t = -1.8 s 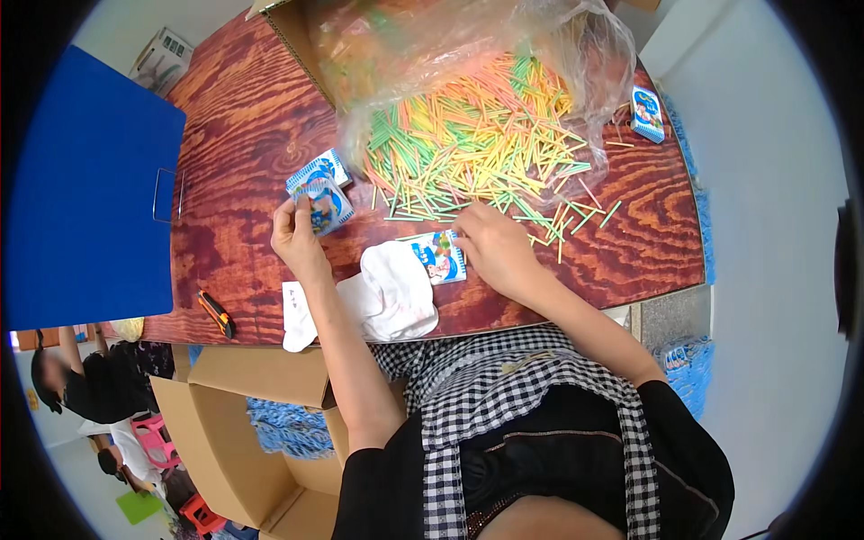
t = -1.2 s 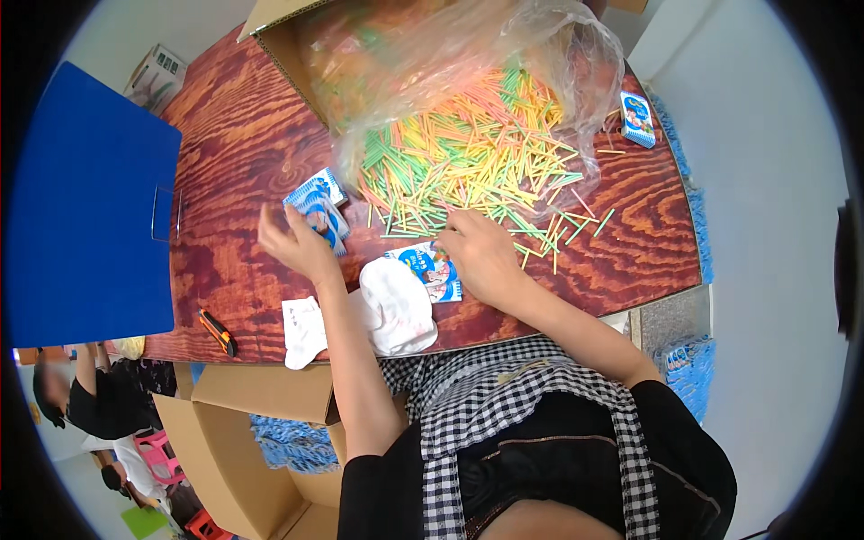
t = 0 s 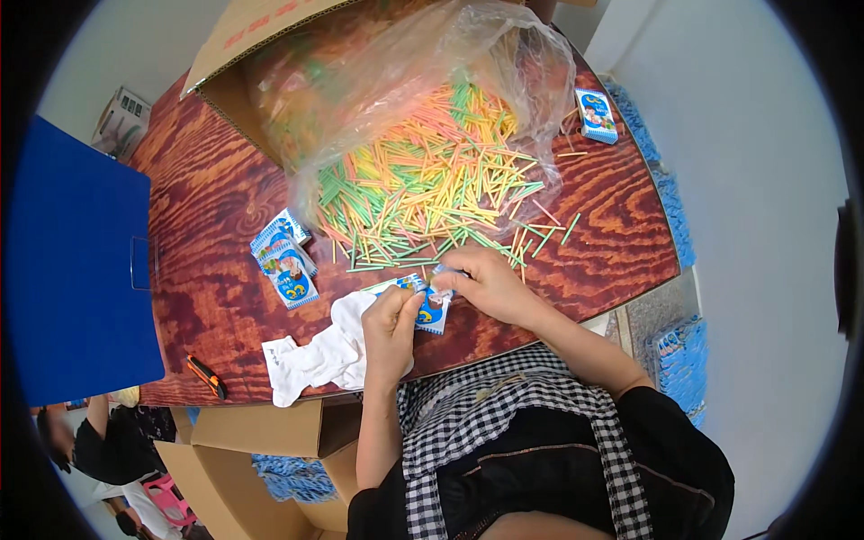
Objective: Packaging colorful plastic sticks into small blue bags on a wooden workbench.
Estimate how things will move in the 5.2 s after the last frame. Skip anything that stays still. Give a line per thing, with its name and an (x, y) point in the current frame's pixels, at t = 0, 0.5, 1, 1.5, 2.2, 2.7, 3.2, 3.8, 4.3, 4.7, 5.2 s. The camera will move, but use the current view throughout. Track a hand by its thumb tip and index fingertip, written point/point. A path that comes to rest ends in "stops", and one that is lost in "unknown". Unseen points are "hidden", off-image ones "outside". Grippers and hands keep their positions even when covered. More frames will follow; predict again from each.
small blue printed bag: (429, 305) (411, 290) (396, 288) (394, 288) (405, 207) (438, 252) (454, 262) (452, 268) (430, 297) (390, 287) (406, 307)
bunch of colorful plastic sticks: hidden hidden (439, 157) (468, 119) (452, 232) hidden hidden hidden (458, 250) (463, 261) (461, 270)
left hand: (421, 302)/(416, 306) (394, 301)/(398, 297) (383, 299)/(385, 292) (382, 297)/(387, 289) (394, 212)/(403, 208) (420, 254)/(426, 251) (429, 260)/(436, 252) (432, 265)/(441, 253) (415, 278)/(434, 254) (377, 293)/(386, 280) (393, 302)/(397, 296)
right hand: (437, 286)/(448, 284) (444, 210)/(436, 188) (448, 169)/(462, 168) (460, 136)/(461, 153) (446, 218)/(442, 240) (440, 247)/(436, 266) (434, 275)/(438, 275) (433, 269)/(439, 277) (441, 254)/(442, 248) (443, 267)/(441, 267) (441, 276)/(442, 277)

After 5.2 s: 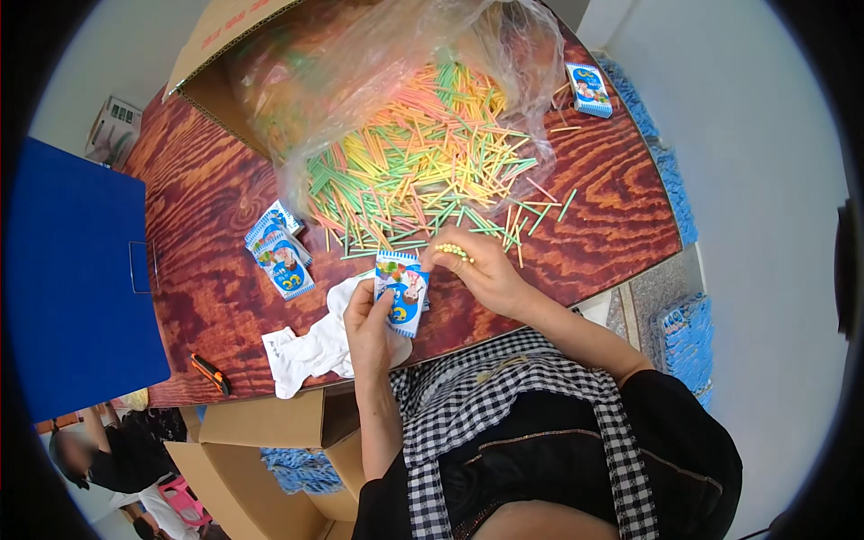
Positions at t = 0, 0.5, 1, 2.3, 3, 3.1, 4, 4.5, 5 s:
small blue printed bag: (401, 292) (388, 295) (381, 300) (357, 290) (432, 291) (432, 292) (417, 299) (422, 292) (415, 296)
bunch of colorful plastic sticks: (454, 251) (454, 255) (451, 258) (449, 260) (434, 234) (437, 237) hidden hidden hidden
single plastic stick: hidden hidden hidden hidden hidden hidden (437, 213) (441, 217) (410, 264)
left hand: (388, 288)/(391, 281) (375, 292)/(377, 298) (370, 299)/(370, 297) (347, 299)/(352, 293) (415, 289)/(421, 280) (416, 289)/(421, 280) (393, 296)/(394, 284) (394, 293)/(397, 276) (391, 292)/(391, 280)
right hand: (433, 259)/(434, 259) (434, 262)/(437, 265) (435, 265)/(430, 271) (433, 265)/(430, 272) (418, 222)/(398, 233) (422, 226)/(401, 235) (450, 214)/(446, 210) (448, 205)/(447, 183) (419, 260)/(422, 252)

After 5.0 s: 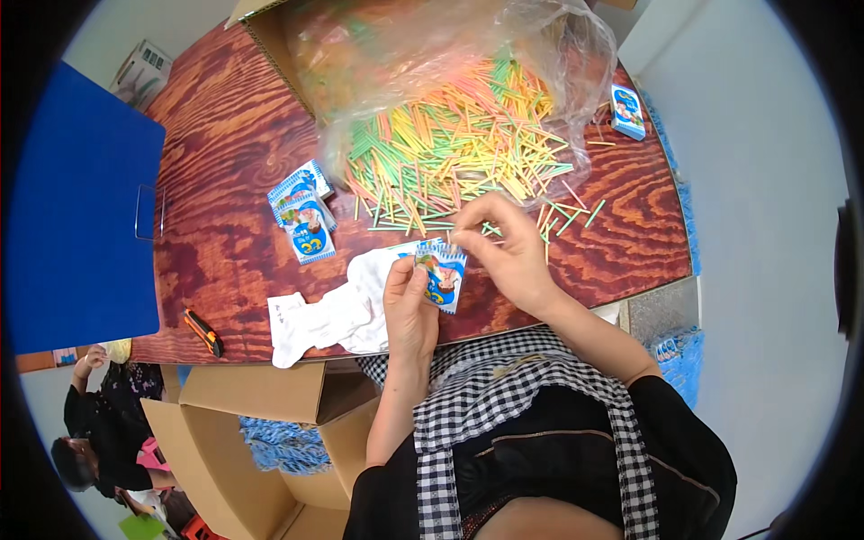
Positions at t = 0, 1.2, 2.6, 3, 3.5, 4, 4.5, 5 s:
small blue printed bag: (441, 277) (321, 247) (315, 229) stops
small blue printed bag: hidden hidden (490, 251) (437, 270) (400, 288) (385, 271) (433, 281) (450, 267)
small blue printed bag: hidden hidden (497, 247) (450, 263) (423, 219) (406, 241) (407, 234) (407, 234)
left hand: (418, 269)/(420, 257) (306, 239)/(311, 229) (404, 287)/(384, 267) (437, 272)/(427, 259) (381, 294)/(381, 281) (375, 282)/(376, 274) (414, 286)/(413, 287) (431, 277)/(435, 280)
right hand: (458, 237)/(464, 230) (440, 240)/(446, 223) (499, 226)/(502, 234) (444, 256)/(448, 251) (433, 217)/(437, 212) (424, 247)/(430, 211) (441, 268)/(454, 260) (489, 230)/(493, 229)

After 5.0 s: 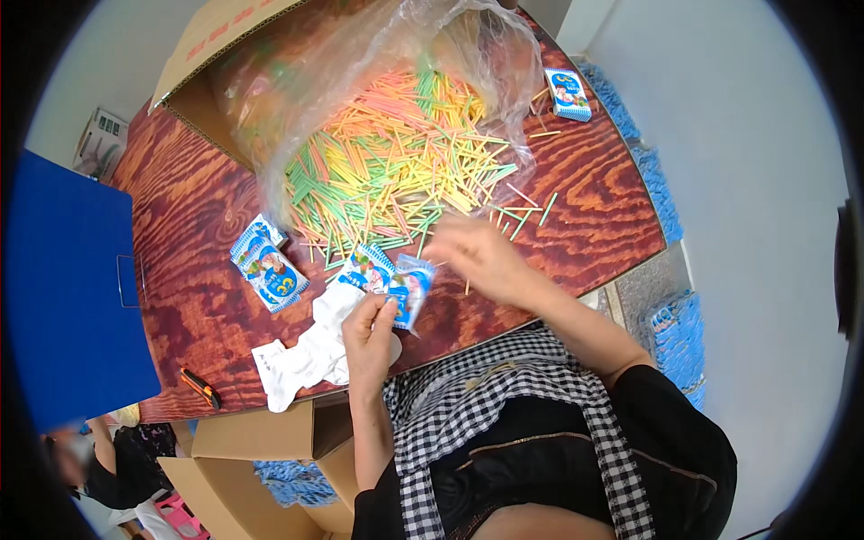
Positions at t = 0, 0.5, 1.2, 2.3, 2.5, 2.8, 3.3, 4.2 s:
small blue printed bag: (409, 292) (415, 286) (391, 287) (370, 224) (369, 229) (407, 216) (386, 254) (355, 296)
bunch of colorful plastic sticks: hidden hidden (453, 140) (412, 219) (409, 227) (415, 223) (426, 215) (418, 257)
left hand: (391, 305)/(396, 307) (393, 298)/(396, 293) (374, 298)/(378, 293) (377, 231)/(387, 211) (377, 236)/(389, 216) (368, 223)/(382, 220) (371, 235)/(383, 217) (343, 306)/(347, 295)
right hand: (434, 252)/(440, 249) (482, 171)/(469, 151) (444, 148)/(441, 150) (392, 232)/(387, 200) (391, 242)/(384, 218) (398, 239)/(388, 236) (410, 221)/(404, 220) (408, 265)/(390, 262)

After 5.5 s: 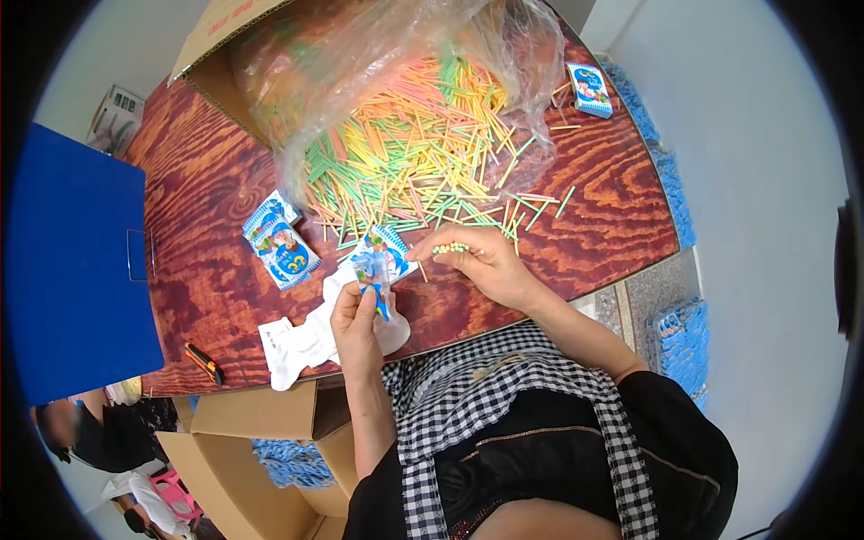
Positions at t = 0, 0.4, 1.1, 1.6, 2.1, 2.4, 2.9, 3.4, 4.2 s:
small blue printed bag: (374, 278) (359, 282) (356, 290) (368, 291) (403, 289) (402, 290) (400, 295) (397, 295) (422, 276)
bunch of colorful plastic sticks: (451, 248) (449, 251) (447, 255) (444, 257) (448, 249) (446, 251) (442, 254) (441, 253) (424, 214)
left hand: (371, 288)/(376, 289) (357, 295)/(364, 290) (353, 303)/(354, 292) (364, 306)/(366, 296) (388, 301)/(387, 290) (387, 301)/(386, 292) (388, 307)/(386, 298) (385, 306)/(384, 297) (412, 286)/(409, 278)
right hand: (440, 257)/(423, 255) (437, 260)/(421, 261) (437, 263)/(419, 263) (438, 267)/(418, 262) (443, 260)/(423, 254) (443, 260)/(421, 254) (441, 262)/(417, 257) (440, 262)/(418, 258) (420, 196)/(395, 202)

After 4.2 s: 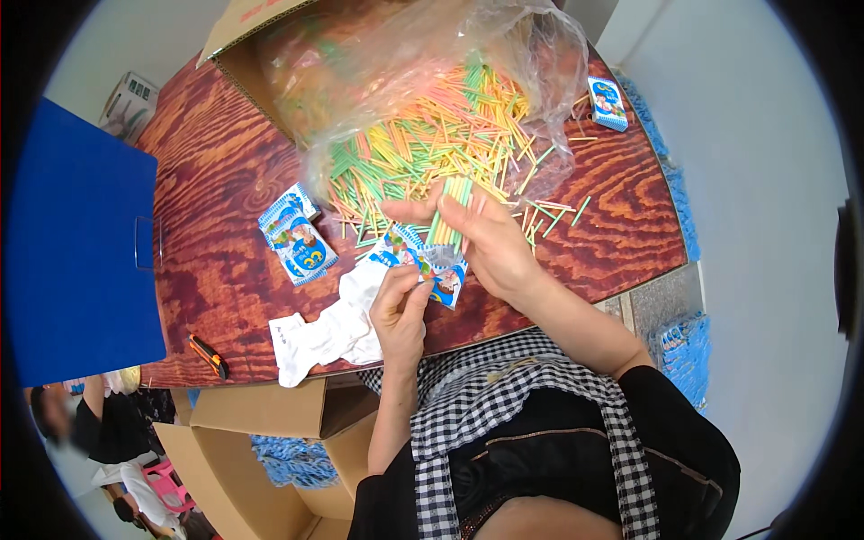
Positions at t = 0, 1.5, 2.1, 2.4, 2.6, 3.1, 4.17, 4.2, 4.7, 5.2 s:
small blue printed bag: (441, 277) (414, 296) (298, 272) (303, 251) (304, 248) (311, 267) stops
small blue printed bag: (400, 248) (400, 248) (400, 248) (388, 243) (387, 238) (427, 280) (421, 285) (418, 285) (418, 284) (400, 272)
bunch of colorful plastic sticks: hidden hidden hidden hidden hidden hidden hidden hidden (468, 167) (473, 198)
left hand: (429, 287)/(427, 279) (419, 300)/(408, 273) (281, 254)/(289, 248) (279, 235)/(286, 237) (284, 233)/(276, 238) (416, 285)/(405, 276) (407, 283)/(412, 288) (404, 284)/(409, 289) (399, 282)/(408, 281) (390, 268)/(400, 261)
right hand: (449, 197)/(424, 201) (430, 286)/(419, 274) (411, 244)/(427, 229) (416, 240)/(421, 228) (422, 237)/(416, 225) (446, 267)/(449, 261) (484, 174)/(484, 160) (488, 176)/(487, 162) (475, 171)/(473, 162) (459, 191)/(455, 206)

